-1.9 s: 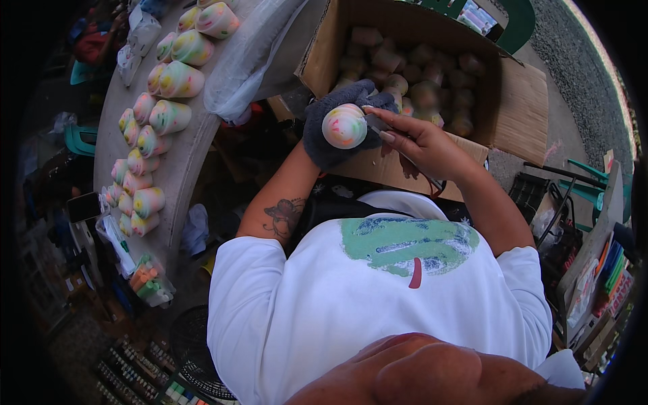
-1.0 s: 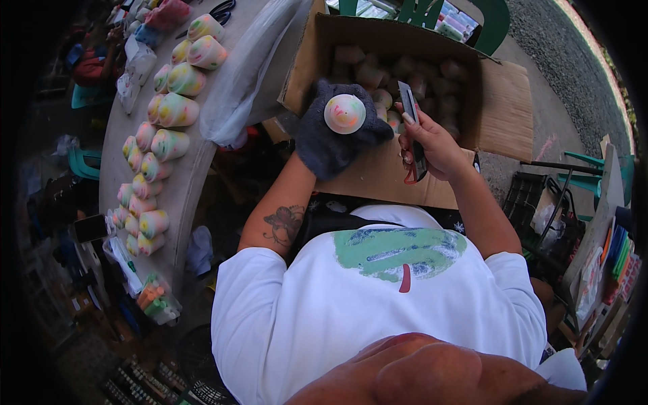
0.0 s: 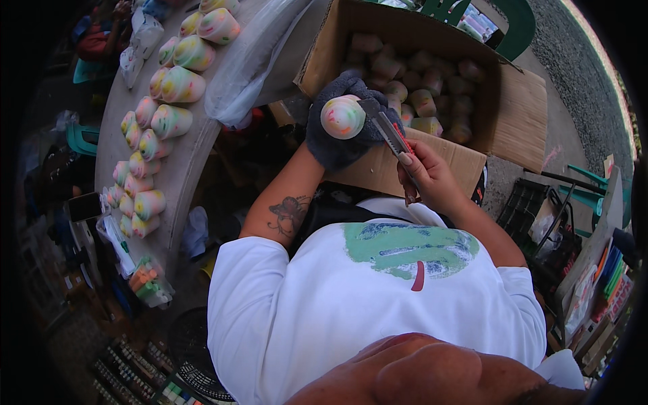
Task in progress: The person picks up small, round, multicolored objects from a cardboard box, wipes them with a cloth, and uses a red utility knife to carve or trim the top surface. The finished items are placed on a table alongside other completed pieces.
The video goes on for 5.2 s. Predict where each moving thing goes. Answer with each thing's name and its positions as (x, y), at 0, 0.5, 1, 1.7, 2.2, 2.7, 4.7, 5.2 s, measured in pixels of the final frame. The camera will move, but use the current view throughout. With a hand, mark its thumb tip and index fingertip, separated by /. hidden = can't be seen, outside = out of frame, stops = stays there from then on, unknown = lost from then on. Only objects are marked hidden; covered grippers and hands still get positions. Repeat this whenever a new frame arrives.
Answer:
left hand: (385, 122)/(377, 88) (384, 125)/(376, 89) (386, 128)/(377, 91) (384, 123)/(378, 89) (393, 127)/(379, 108) (392, 124)/(375, 105) (392, 129)/(378, 115) (393, 125)/(379, 112)

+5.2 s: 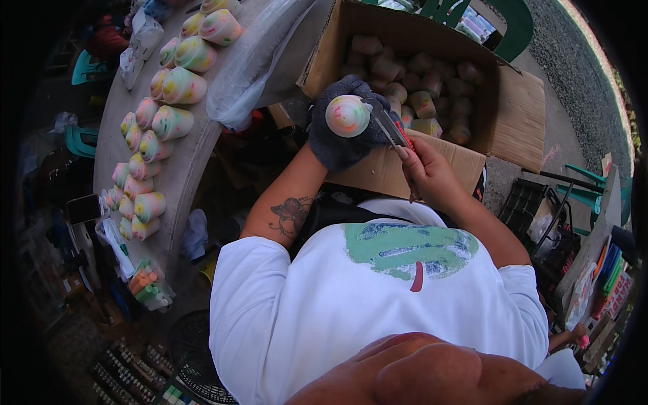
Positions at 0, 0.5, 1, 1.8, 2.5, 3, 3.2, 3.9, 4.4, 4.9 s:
red utility knife: (394, 133) (396, 135) (397, 136) (412, 123) (398, 135) (395, 137) (393, 138) (393, 137) (395, 135) (420, 118)
left hand: (394, 126)/(381, 113) (395, 123)/(381, 115) (395, 127)/(382, 110) (392, 125)/(383, 113) (384, 123)/(382, 111) (385, 121)/(384, 114) (388, 126)/(391, 123) (389, 124)/(384, 111) (390, 123)/(383, 112) (401, 124)/(389, 114)
right hand: (399, 150)/(390, 149) (399, 152)/(395, 156) (398, 153)/(393, 159) (422, 139)/(411, 136) (405, 143)/(389, 152) (401, 144)/(387, 154) (398, 145)/(385, 157) (394, 146)/(385, 160) (399, 143)/(387, 158) (426, 142)/(425, 111)

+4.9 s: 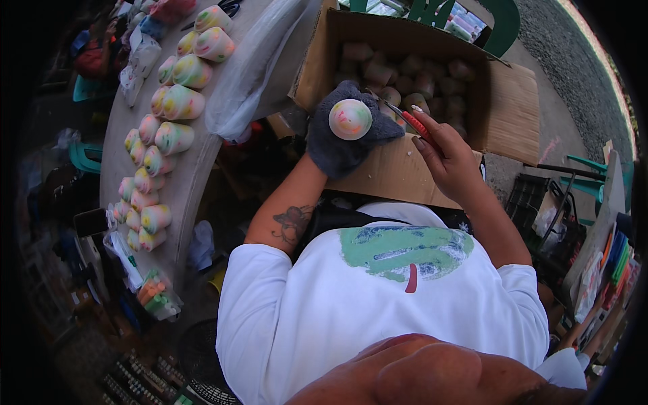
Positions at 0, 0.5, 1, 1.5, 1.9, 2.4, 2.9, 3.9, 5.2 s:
multicolored swirl-top candle: (349, 119) (346, 121) (347, 120) (349, 125) (350, 126) (350, 120) (350, 116) (363, 109) (365, 104)
red utility knife: (411, 120) (404, 118) (407, 125) (399, 123) (397, 126) (401, 136) (409, 129) (409, 129) (412, 122)
right hand: (418, 143)/(416, 113) (406, 145)/(408, 114) (414, 146)/(408, 123) (415, 129)/(407, 127) (414, 136)/(406, 135) (411, 143)/(396, 140) (414, 149)/(412, 126) (417, 151)/(412, 125) (421, 145)/(417, 119)

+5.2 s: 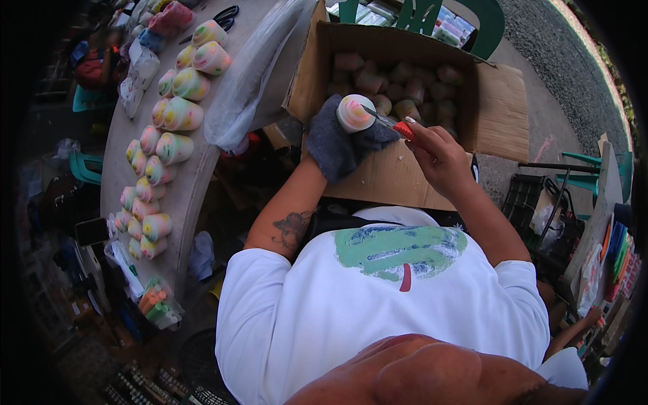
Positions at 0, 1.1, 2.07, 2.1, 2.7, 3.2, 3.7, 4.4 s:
multicolored swirl-top candle: (355, 112) (362, 120) (345, 104) (345, 104) (344, 101) (363, 101) (360, 101) (349, 119)
red utility knife: (401, 128) (410, 135) (402, 141) (402, 140) (406, 136) (405, 121) (413, 53) (269, 9)
left hand: (390, 133)/(373, 120) (385, 139)/(356, 110) (386, 138)/(376, 122) (386, 137)/(376, 122) (363, 105)/(373, 103) (331, 87)/(374, 98) (338, 84)/(371, 96) (369, 134)/(366, 123)
right hand: (411, 149)/(406, 124) (419, 151)/(416, 130) (401, 155)/(402, 133) (401, 155)/(401, 133) (406, 154)/(406, 134) (414, 139)/(409, 119) (413, 73)/(410, 63) (298, 2)/outside

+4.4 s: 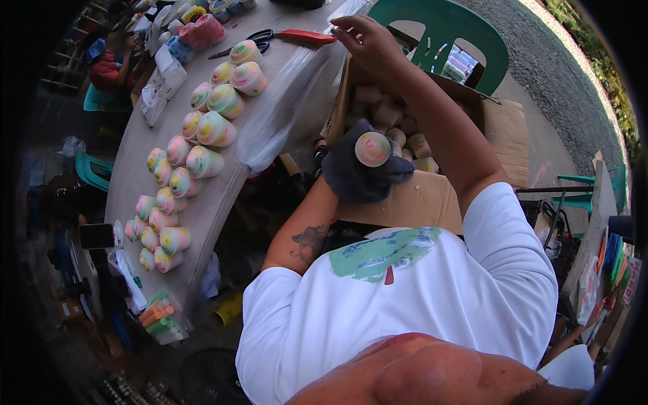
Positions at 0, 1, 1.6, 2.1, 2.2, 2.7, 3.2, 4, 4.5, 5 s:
multicolored swirl-top candle: (373, 149) (394, 129) (395, 129) (393, 128) (395, 127) (403, 137) (399, 125) (243, 107) stops
dark gray cloth: (362, 172) (378, 149) (387, 150) (372, 145) (374, 144) (375, 151) stops
left hand: (392, 165)/(390, 155) (384, 109)/(392, 105) (420, 155)/(411, 109) (394, 124)/(390, 103) (390, 126)/(385, 104) (402, 140)/(398, 114) (406, 135)/(403, 121) (390, 162)/(389, 149) (390, 145)/(387, 136) (360, 108)/(388, 111)
right hand: (339, 33)/(338, 26) (395, 113)/(396, 108) (446, 109)/(434, 102) (400, 91)/(393, 101) (400, 84)/(394, 95) (403, 93)/(403, 97) (389, 139)/(388, 100) (460, 117)/(458, 109) (446, 110)/(451, 96) (405, 102)/(399, 86)

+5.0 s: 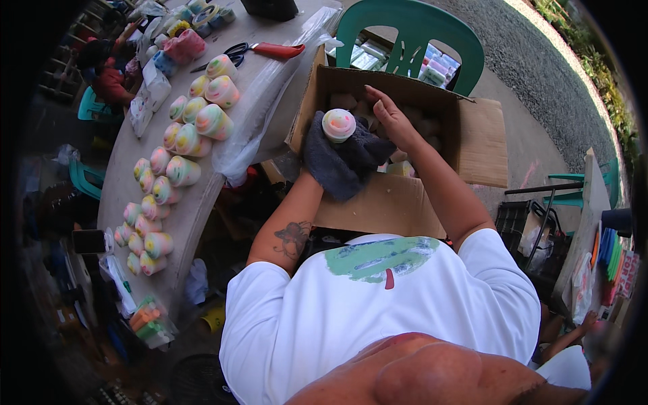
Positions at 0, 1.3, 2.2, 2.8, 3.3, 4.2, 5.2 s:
red utility knife: (276, 50) (276, 50) (276, 50) (362, 43) (386, 154) (381, 154) (381, 151)
multicolored swirl-top candle: (338, 125) hidden (342, 137) (346, 150) (355, 153) (360, 156) (356, 148)
left hand: (326, 117)/(354, 118) (370, 141)/(363, 128) (361, 149)/(362, 135) (366, 157)/(363, 141) (373, 154)/(364, 137) (375, 157)/(364, 124) (373, 160)/(366, 137)
right hand: (369, 108)/(366, 92) (360, 137)/(355, 123) (365, 88)/(362, 80) (356, 58)/(350, 30) (385, 162)/(382, 150) (380, 161)/(378, 151) (379, 159)/(383, 153)

